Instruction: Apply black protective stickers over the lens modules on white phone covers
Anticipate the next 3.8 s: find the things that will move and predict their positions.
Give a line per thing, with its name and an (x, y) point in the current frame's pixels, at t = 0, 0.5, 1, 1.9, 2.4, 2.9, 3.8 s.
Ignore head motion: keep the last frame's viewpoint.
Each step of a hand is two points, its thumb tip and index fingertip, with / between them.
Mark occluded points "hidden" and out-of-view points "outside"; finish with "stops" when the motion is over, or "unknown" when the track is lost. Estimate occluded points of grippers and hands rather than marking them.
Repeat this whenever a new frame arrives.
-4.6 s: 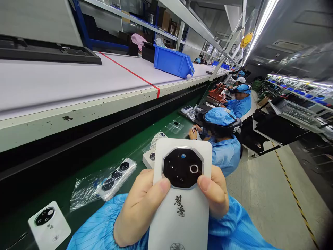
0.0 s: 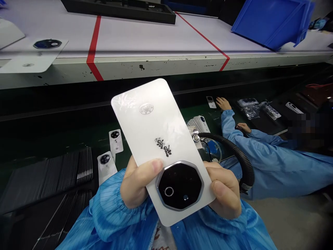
white phone cover: (163, 149) (166, 148) (189, 197) (194, 205) (195, 206) (195, 207) (191, 203)
right hand: (212, 187)/(213, 199) (219, 181)/(207, 193) (239, 161)/(241, 182) (230, 151)/(241, 175) (231, 153)/(246, 175) (224, 161)/(240, 179) (222, 171)/(226, 182)

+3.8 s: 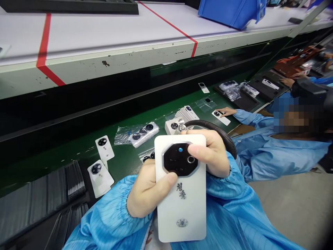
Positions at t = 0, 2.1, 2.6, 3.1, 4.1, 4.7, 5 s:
white phone cover: (181, 187) (173, 109) stops
white phone cover: (100, 178) (100, 178) (100, 178) (100, 178) (98, 178) (155, 165) (155, 173)
left hand: (176, 172)/(180, 191) (155, 112)/(152, 111) unknown
right hand: (185, 147)/(193, 157) (164, 160)/(164, 162) (174, 161)/(172, 163) (173, 161)/(173, 162) (172, 161)/(175, 161) (161, 157)/(160, 155) (162, 159)/(162, 153)

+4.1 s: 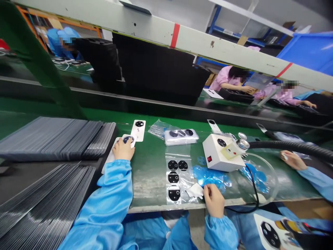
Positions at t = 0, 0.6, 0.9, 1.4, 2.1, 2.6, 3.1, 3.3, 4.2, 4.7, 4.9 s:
white phone cover: (118, 151) (204, 164) (205, 173) (206, 183) (208, 208) (196, 225) (192, 228) (193, 228) (213, 240) outside outside
left hand: (133, 144)/(129, 139) (202, 168)/(196, 140) (202, 162)/(202, 153) (204, 170)/(206, 162) (207, 195)/(208, 186) (197, 213)/(198, 202) (195, 215)/(197, 206) (192, 215)/(190, 185) (214, 220)/(212, 193) (289, 236)/(288, 226) (294, 247)/(293, 238)
right hand: (204, 184)/(205, 189) (211, 160)/(207, 158) (212, 163)/(217, 154) (209, 174)/(207, 166) (219, 186)/(217, 188) (206, 202)/(205, 204) (203, 206)/(202, 210) (201, 209)/(200, 214) (220, 177)/(220, 175) unknown

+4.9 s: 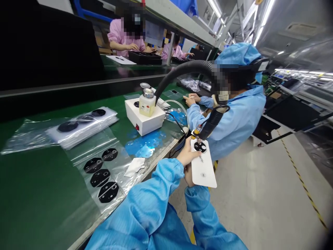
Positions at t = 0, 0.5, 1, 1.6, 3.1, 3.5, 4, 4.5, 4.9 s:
white phone cover: (202, 162) (91, 240) outside outside (58, 239) (74, 227) (56, 230) (62, 221) (72, 207)
small white wiping cloth: (135, 167) (129, 171) hidden hidden (97, 219) (96, 219) (96, 216) (97, 214) (100, 211)
left hand: (202, 145)/(202, 140) (91, 213)/(72, 189) outside/(8, 222) outside (76, 228)/(42, 215) (76, 226)/(80, 227) (82, 223)/outside (83, 222)/outside (88, 218)/outside

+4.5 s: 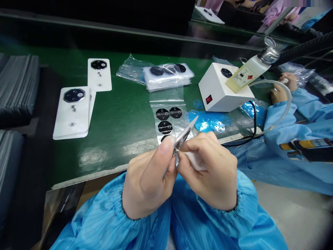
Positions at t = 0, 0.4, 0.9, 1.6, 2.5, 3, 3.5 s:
white phone cover: (178, 147) (183, 141) (177, 180) (174, 174) (173, 180) (172, 176) hidden
small white wiping cloth: (194, 160) (194, 159) (222, 188) (210, 184) (209, 188) (212, 189) (201, 164)
left hand: (170, 156)/(166, 141) (173, 155)/(174, 149) (175, 165)/(152, 111) (174, 170)/(152, 109) (166, 169)/(152, 108) (172, 170)/(146, 108) unknown
right hand: (183, 150)/(182, 156) (182, 150)/(184, 157) (205, 171)/(208, 180) (191, 171)/(194, 175) (195, 172)/(196, 181) (196, 173)/(197, 181) (186, 153)/(186, 156)

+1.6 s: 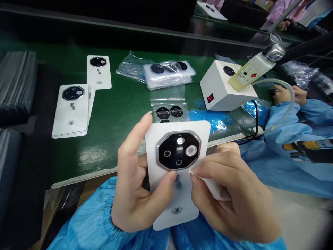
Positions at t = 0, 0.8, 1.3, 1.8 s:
small white wiping cloth: (213, 187) (214, 191) (217, 193) (205, 166)
left hand: (176, 171)/(154, 108) (168, 170)/(154, 106) (174, 172)/(148, 107) unknown
right hand: (194, 172)/(197, 178) (198, 174)/(200, 184) (199, 175)/(201, 184) (189, 154)/(189, 158)

